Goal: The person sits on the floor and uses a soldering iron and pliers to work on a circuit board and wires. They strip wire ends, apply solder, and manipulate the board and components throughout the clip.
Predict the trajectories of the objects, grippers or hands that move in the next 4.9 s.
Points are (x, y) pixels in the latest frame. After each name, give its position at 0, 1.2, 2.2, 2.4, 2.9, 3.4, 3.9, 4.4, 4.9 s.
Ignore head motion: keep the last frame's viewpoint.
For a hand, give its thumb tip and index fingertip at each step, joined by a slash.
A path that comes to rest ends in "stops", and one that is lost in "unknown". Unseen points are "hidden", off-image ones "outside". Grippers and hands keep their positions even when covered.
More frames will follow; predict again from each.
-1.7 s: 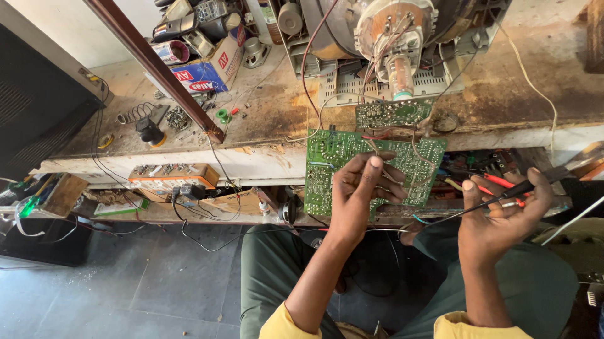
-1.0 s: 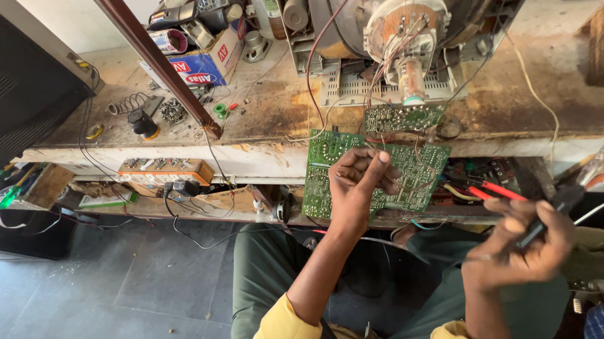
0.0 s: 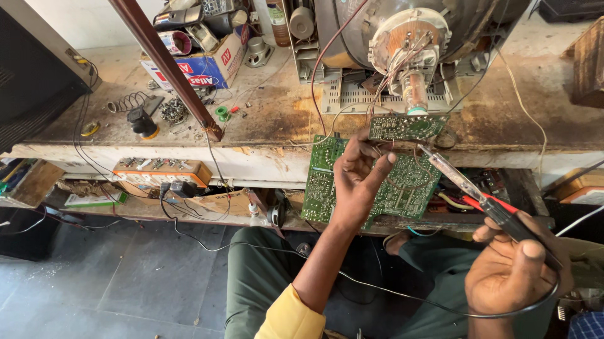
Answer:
soldering iron with black handle: (486, 202) (464, 187) (461, 183) (460, 192) (454, 190) stops
left hand: (393, 156)/(382, 148) (385, 153)/(374, 157) stops
right hand: (533, 246)/(509, 223) (513, 210)/(483, 210) (518, 212)/(489, 207) (506, 228)/(490, 213) (495, 226)/(486, 214) (497, 225)/(485, 212) stops

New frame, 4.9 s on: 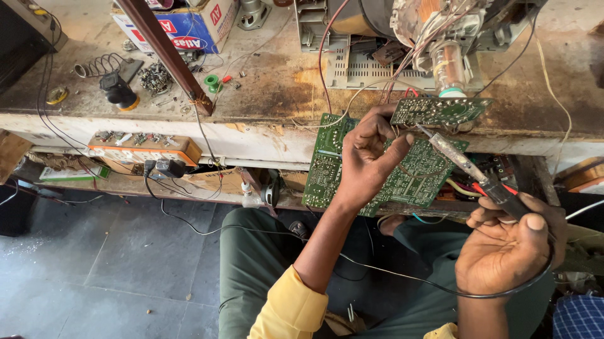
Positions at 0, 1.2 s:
soldering iron with black handle: (487, 182) (523, 196)
right hand: (536, 221)/(517, 209) (574, 246)/(545, 225)

